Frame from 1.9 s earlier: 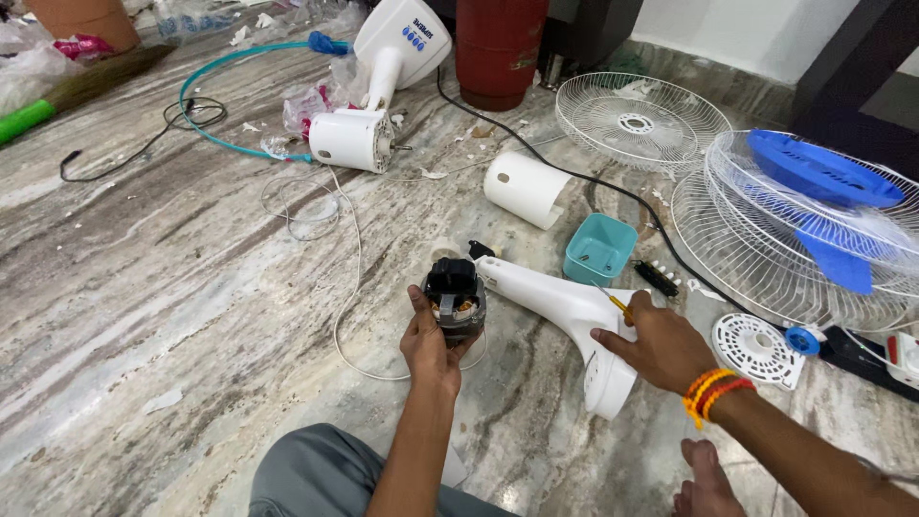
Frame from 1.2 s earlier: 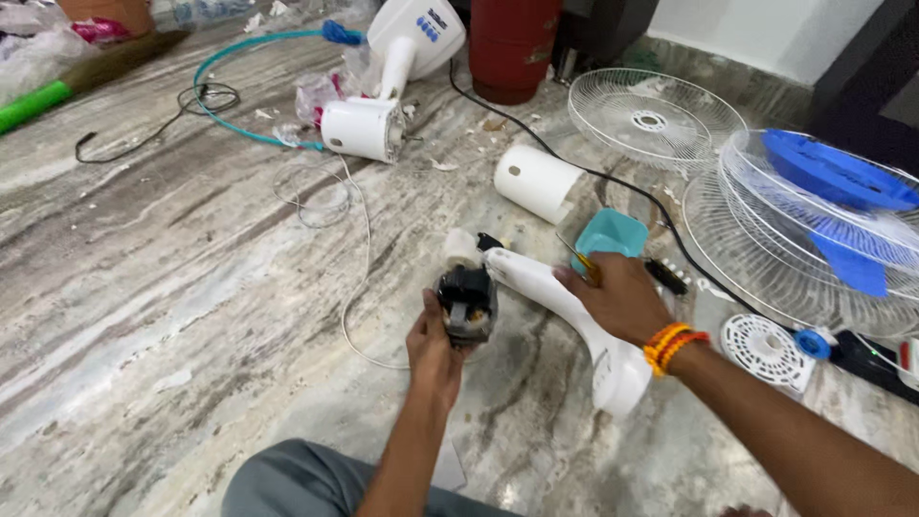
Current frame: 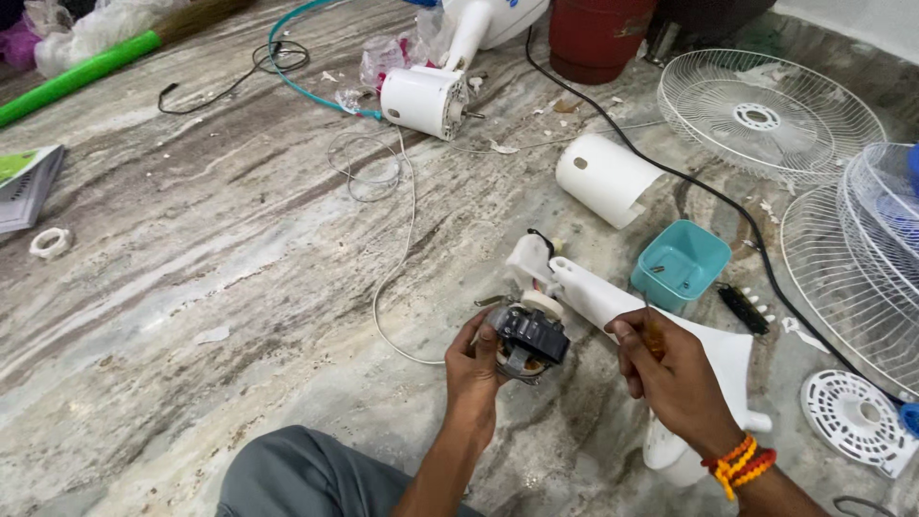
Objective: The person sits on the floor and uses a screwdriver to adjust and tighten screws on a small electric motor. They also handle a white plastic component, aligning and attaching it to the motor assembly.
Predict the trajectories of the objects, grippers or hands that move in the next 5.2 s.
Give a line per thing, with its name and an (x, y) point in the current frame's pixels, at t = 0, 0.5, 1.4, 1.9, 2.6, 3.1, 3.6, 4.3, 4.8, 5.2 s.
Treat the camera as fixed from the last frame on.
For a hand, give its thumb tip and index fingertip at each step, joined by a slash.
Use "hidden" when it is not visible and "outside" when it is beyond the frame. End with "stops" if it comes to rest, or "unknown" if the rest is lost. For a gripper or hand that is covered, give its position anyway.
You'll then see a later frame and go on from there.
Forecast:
small electric fan motor: (528, 340) (521, 350) (522, 350) (535, 334) (518, 351) (529, 349) (515, 352) (487, 333) (485, 324) (478, 319)
yellow-handled screwdriver: (652, 332) (636, 359) (562, 335) (580, 312) (563, 344) (574, 342) (559, 346) (544, 350) (549, 375) (549, 375)
left hand: (489, 324)/(502, 309) (470, 332)/(506, 336) (480, 336)/(504, 348) (505, 342)/(497, 341) (470, 338)/(503, 334) (542, 396)/(487, 318) (545, 392)/(491, 321) (513, 350)/(480, 324) (509, 338)/(487, 318) (503, 333)/(484, 317)
right hand: (621, 330)/(609, 336) (599, 343)/(578, 341) (559, 346)/(549, 313) (578, 316)/(559, 307) (547, 352)/(546, 318) (567, 350)/(560, 314) (576, 339)/(561, 321) (560, 359)/(567, 340) (518, 255)/(552, 240) (515, 247)/(538, 241)

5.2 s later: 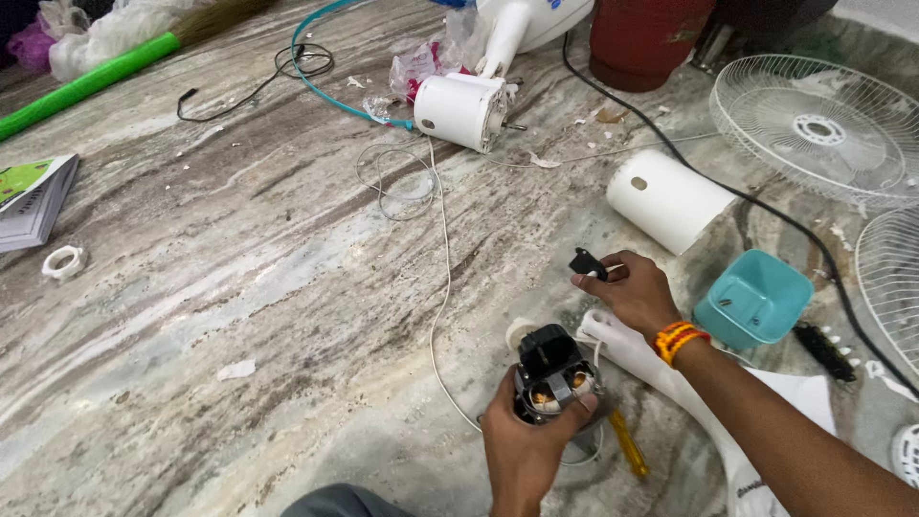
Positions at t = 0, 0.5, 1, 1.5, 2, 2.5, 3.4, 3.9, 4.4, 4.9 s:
small electric fan motor: (556, 378) (549, 385) (569, 408) (542, 399) (540, 397) (534, 395) (535, 396) (540, 393) (535, 393) (547, 403)
black gearbox cover with white knob: (587, 266) (615, 409) (620, 457) (680, 412) (655, 491) (615, 459) stops
small white plastic gear: hidden hidden hidden hidden hidden hidden (613, 402) (635, 408) (632, 432) (620, 388)
left hand: (592, 401)/(560, 373) (578, 411)/(536, 378) (599, 436)/(545, 378) (561, 422)/(510, 368) (555, 416)/(507, 367) (551, 411)/(499, 365) (554, 411)/(504, 362) (560, 409)/(504, 362) (553, 407)/(508, 362) (568, 424)/(521, 366)
right hand: (578, 280)/(600, 272) (634, 468)/(613, 381) (640, 511)/(602, 415) (678, 458)/(678, 390) outside/(640, 458) (618, 475)/(623, 440) (628, 405)/(626, 394) (657, 419)/(639, 399) (648, 446)/(638, 419) (641, 407)/(630, 379)

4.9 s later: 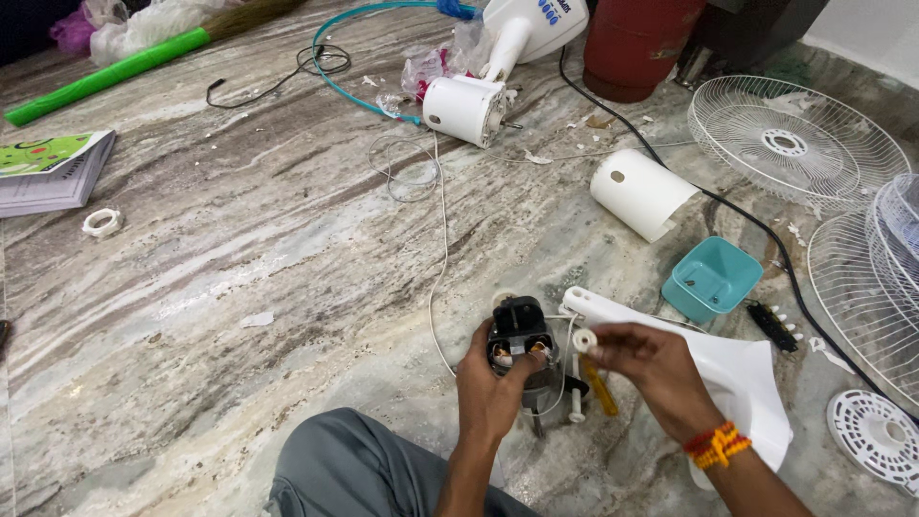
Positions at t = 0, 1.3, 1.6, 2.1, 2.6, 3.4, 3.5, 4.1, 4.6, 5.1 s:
small electric fan motor: (521, 345) (521, 358) (512, 358) (516, 364) (524, 367) stops
small white plastic gear: (584, 340) (541, 321) (528, 315) (523, 309) (522, 312) (539, 322) (540, 324) (547, 314) (575, 320) (553, 315)
left hand: (537, 357)/(502, 317) (560, 360)/(483, 316) (539, 356)/(480, 316) (524, 345)/(493, 315) (515, 356)/(498, 306) (541, 368)/(506, 305) (542, 369)/(507, 303) (544, 363)/(509, 307) stops
right hand: (600, 354)/(594, 334) (555, 317)/(539, 308) (545, 320)/(530, 305) (534, 314)/(523, 297) (537, 320)/(518, 303) (550, 333)/(540, 282) (552, 334)/(551, 272) (563, 319)/(558, 285) (570, 329)/(567, 307) (559, 320)/(554, 306)

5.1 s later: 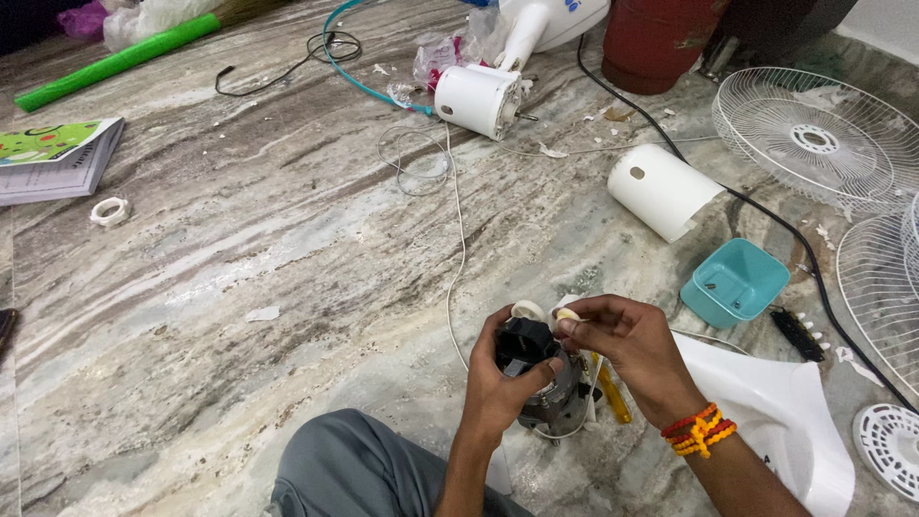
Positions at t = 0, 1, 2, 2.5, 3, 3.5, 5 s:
small electric fan motor: (541, 373) (543, 373) (542, 372) (542, 372) (544, 373) (545, 374) (518, 363)
small white plastic gear: (566, 317) (555, 318) (556, 321) (564, 317) (560, 318) (559, 325) (626, 392)
left hand: (559, 365)/(521, 311) (560, 366)/(527, 313) (560, 366)/(521, 310) (560, 362)/(521, 308) (560, 363)/(523, 311) (559, 364)/(524, 315) (508, 328)/(485, 331)
right hand: (573, 324)/(567, 308) (569, 325)/(561, 311) (569, 329)/(564, 299) (578, 315)/(570, 296) (579, 312)/(567, 306) (566, 323)/(562, 316) (610, 399)/(608, 391)

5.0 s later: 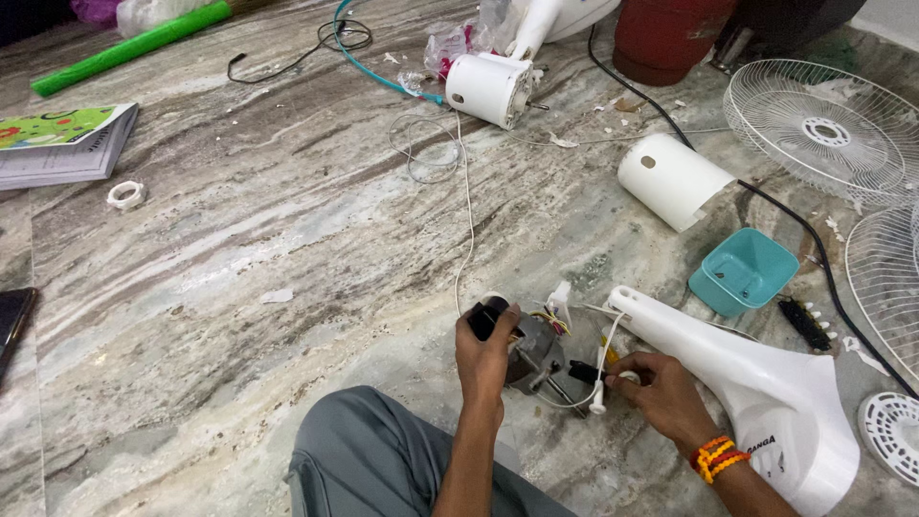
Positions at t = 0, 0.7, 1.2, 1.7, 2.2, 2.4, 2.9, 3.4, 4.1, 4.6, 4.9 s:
small electric fan motor: (523, 346) (506, 344) stops
black gearbox cover with white knob: (589, 376) (618, 365) (625, 380) (649, 391) (644, 391) (637, 383) (629, 368) (625, 374) (614, 370) (613, 373) (605, 372)
small white plastic gear: (627, 378) (659, 379) (668, 392) (682, 377) (664, 375) (658, 369) (645, 357) (631, 355) (620, 348) (618, 349) (608, 349)
left hand: (513, 311)/(490, 316) (647, 386)/(585, 331) (652, 418)/(606, 356) (671, 432)/(630, 365) (670, 435)/(622, 365) (664, 432)/(619, 360) (655, 418)/(612, 350) (610, 382)/(614, 368) (600, 371)/(602, 360) (491, 334)/(495, 323) (484, 333)/(459, 350)
right hand: (612, 384)/(610, 377) (649, 380)/(641, 373) (676, 378)/(655, 375) (698, 354)/(667, 364) (692, 352)/(654, 359) (693, 354)/(653, 349) (655, 391)/(647, 348) (659, 387)/(652, 356) (625, 431)/(618, 354) (620, 433)/(616, 358) (613, 431)/(610, 358)

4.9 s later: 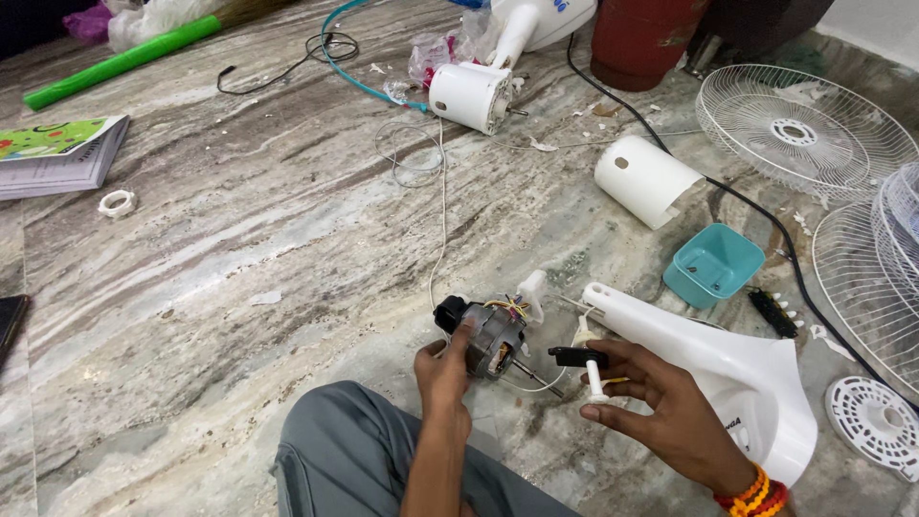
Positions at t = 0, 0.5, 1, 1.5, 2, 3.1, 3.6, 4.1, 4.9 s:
small electric fan motor: (485, 336) (503, 330) (525, 341) (543, 355) (549, 356) (557, 366) (564, 367) stops
black gearbox cover with white knob: (582, 359) (578, 357) (576, 357) (559, 363) (566, 369) (570, 353) (572, 336) stops
small white plastic gear: (583, 336) (579, 335) (576, 334) (559, 341) (563, 346) (565, 333) hidden hidden hidden
left hand: (469, 327)/(446, 345) (508, 328)/(463, 331) (500, 332)/(497, 328) (528, 345)/(525, 322) (528, 330)/(520, 316) (524, 311)/(541, 322) (550, 331)/(545, 314) (565, 341)/(551, 309) (561, 338)/(549, 310)
right hand: (588, 413)/(586, 346) (587, 410)/(586, 342) (586, 408)/(585, 340) (578, 414)/(568, 345) (582, 420)/(568, 345) (589, 393)/(572, 328) (591, 375)/(586, 328) (602, 354)/(588, 312) (592, 348)/(574, 305)

